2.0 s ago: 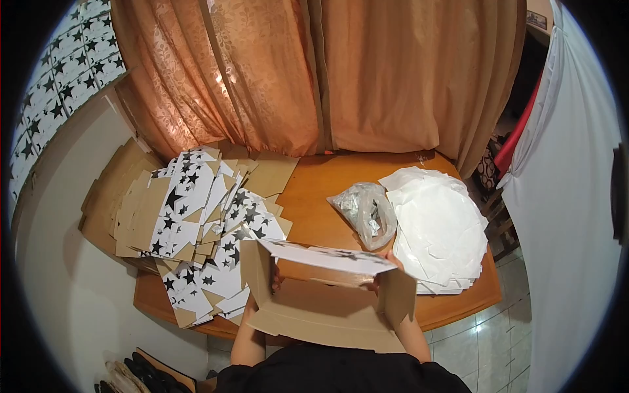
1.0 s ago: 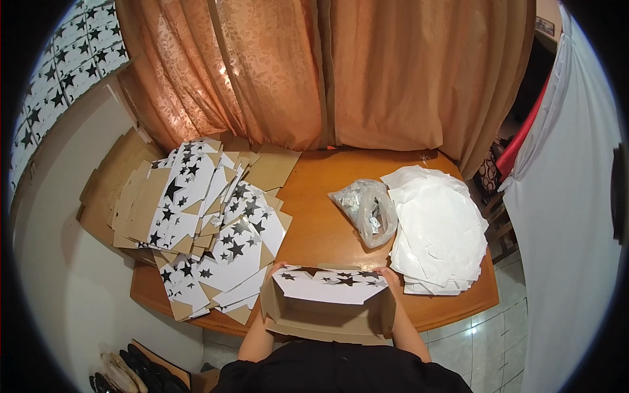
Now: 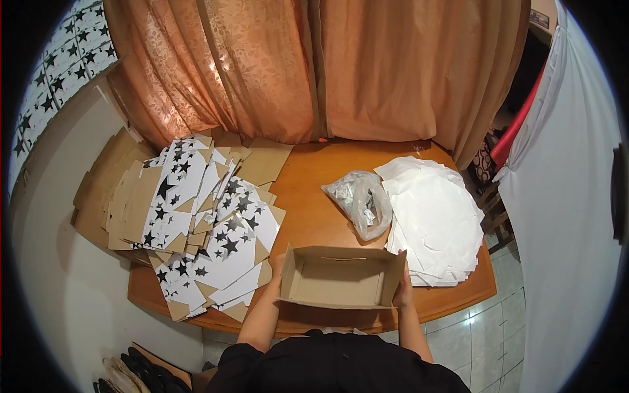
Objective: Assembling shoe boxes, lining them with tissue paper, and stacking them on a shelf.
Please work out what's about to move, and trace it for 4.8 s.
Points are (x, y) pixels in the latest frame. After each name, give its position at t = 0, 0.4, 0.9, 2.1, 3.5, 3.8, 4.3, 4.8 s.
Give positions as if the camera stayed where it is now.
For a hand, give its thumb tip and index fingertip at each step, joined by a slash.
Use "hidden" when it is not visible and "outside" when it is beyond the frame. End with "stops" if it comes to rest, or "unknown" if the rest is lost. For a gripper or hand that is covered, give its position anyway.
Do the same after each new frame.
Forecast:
star-patterned shoe box: (340, 278) (341, 274) (338, 273) (332, 267) (329, 261) (332, 264) stops
left hand: (287, 252)/(292, 254) (274, 249)/(279, 248) (288, 302)/(301, 270) (320, 267)/(316, 244) (303, 263)/(282, 242) (299, 259)/(278, 243) (314, 257)/(288, 233) (312, 252)/(287, 233)
right hand: (404, 269)/(398, 251) (397, 270)/(399, 263) (390, 268)/(395, 265) (363, 279)/(368, 259) (363, 261)/(373, 241) (368, 258)/(381, 240) (358, 265)/(372, 247) (362, 261)/(379, 242)

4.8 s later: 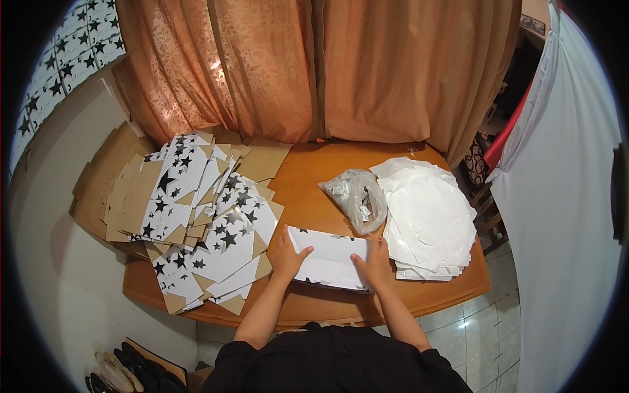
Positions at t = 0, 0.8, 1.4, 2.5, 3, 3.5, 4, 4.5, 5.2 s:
star-patterned shoe box: (329, 259) (308, 242) (317, 260) (315, 247) (321, 240) stops
white tissue paper sheet: hidden hidden hidden hidden hidden (423, 216) (425, 211) (368, 236) (319, 225)
left hand: (309, 246)/(285, 227) (246, 258)/(245, 245) (275, 290)/(274, 280) (318, 286)/(313, 263) (315, 278)/(313, 257) (319, 254)/(323, 247) (335, 258)/(334, 232) (325, 224)/(325, 222) (307, 230)/(296, 226)
right hand: (358, 254)/(375, 236) (373, 254)/(368, 259) (360, 282)/(354, 271) (319, 288)/(318, 265) (318, 272)/(315, 255) (399, 244)/(403, 236) (405, 241)/(407, 234) (393, 268)/(407, 239) (361, 255)/(363, 263)

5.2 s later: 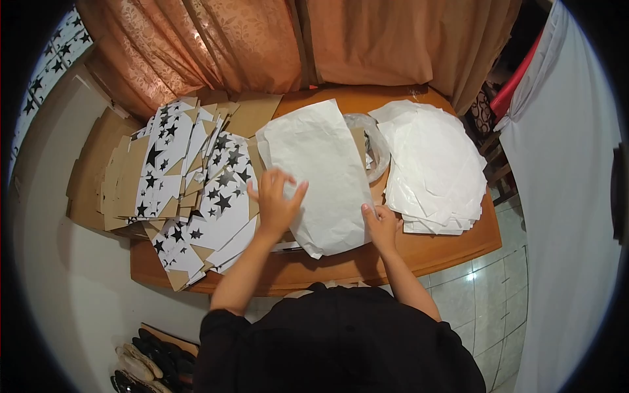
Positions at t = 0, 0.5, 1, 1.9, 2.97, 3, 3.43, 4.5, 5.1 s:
star-patterned shoe box: (285, 231) (285, 231) (285, 231) (318, 188) stops
white tissue paper sheet: (316, 177) (318, 185) (323, 184) (321, 203) (315, 205) (316, 206) (318, 206) (318, 208) (322, 212)
left hand: (301, 184)/(290, 181) (310, 248)/(315, 249) (282, 240)/(275, 234) (328, 232)/(340, 220) (333, 241)/(329, 240) (335, 242)/(330, 240) (343, 244)/(332, 250) (314, 237)/(312, 245) (315, 232)/(318, 222)
right hand: (364, 207)/(368, 216) (362, 214)/(365, 222) (361, 222)/(370, 226) (368, 225)/(374, 205) (349, 249)/(345, 247) (349, 249)/(345, 248) (347, 245)/(344, 246) (357, 224)/(357, 222) (358, 232)/(356, 230)

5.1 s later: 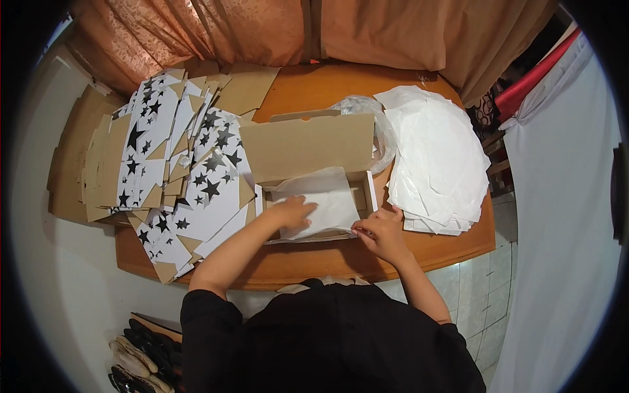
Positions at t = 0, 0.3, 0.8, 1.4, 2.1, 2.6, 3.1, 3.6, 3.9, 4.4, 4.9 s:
star-patterned shoe box: (313, 184) (308, 185) (311, 184) (310, 186) (310, 179) (311, 183) (311, 184) (312, 200) (316, 210) (314, 206) (314, 205)
small silica gel packet: hidden hidden hidden (375, 162) (322, 217) (319, 211) (319, 211) (319, 211) hidden hidden hidden
left hand: (309, 223)/(312, 211) (307, 229)/(323, 220) (311, 239)/(310, 236) (312, 210)/(307, 206) (299, 187)/(302, 170) (303, 229)/(306, 226) (301, 225)/(304, 219) (292, 249)/(282, 236) (281, 242)/(244, 244) (280, 229)/(258, 220) (290, 239)/(278, 225)
right hand: (357, 231)/(356, 229) (354, 220)/(353, 212) (369, 154)/(371, 148) (381, 166)/(379, 161) (323, 220)/(320, 217) (342, 219)/(335, 216) (357, 160)/(369, 138) (369, 166)/(383, 145) (351, 225)/(380, 193) (345, 234)/(363, 213) (350, 235)/(358, 222)

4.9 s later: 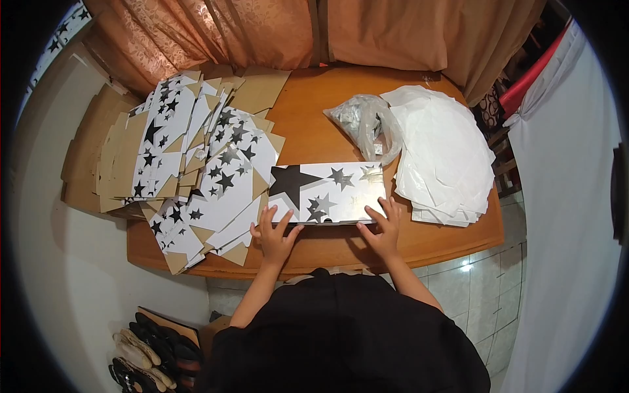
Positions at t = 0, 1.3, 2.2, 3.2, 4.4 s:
star-patterned shoe box: (326, 194) (329, 192) (329, 191) (299, 176) hidden
left hand: (302, 228)/(291, 214) (317, 230)/(321, 225) (317, 224)/(321, 218) (227, 213)/(226, 202) unknown
right hand: (361, 224)/(368, 211) (337, 229)/(334, 223) (336, 221)/(337, 213) (353, 239)/(377, 193) unknown

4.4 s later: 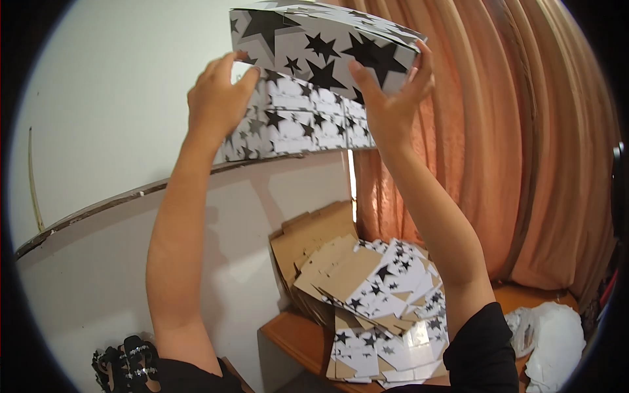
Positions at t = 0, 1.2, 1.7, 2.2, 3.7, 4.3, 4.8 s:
star-patterned shoe box: (324, 51) (247, 70) (264, 82) hidden hidden hidden hidden
star-patterned shoe box: (366, 278) (366, 278) (366, 278) (372, 277) (421, 341) (467, 363) (479, 382)
left hand: (260, 74)/(245, 55) (253, 146)/(250, 114) (276, 206)/(290, 197) (359, 306)/(365, 295) (350, 282)/(364, 285) (435, 314)/(438, 325) (480, 336)/(481, 344)
right hand: (358, 65)/(424, 40) (261, 66)/(277, 51) (315, 133)/(314, 115) (409, 272)/(411, 263) (525, 339)/(525, 333) (540, 356)/(530, 357) (537, 382)/(528, 384)

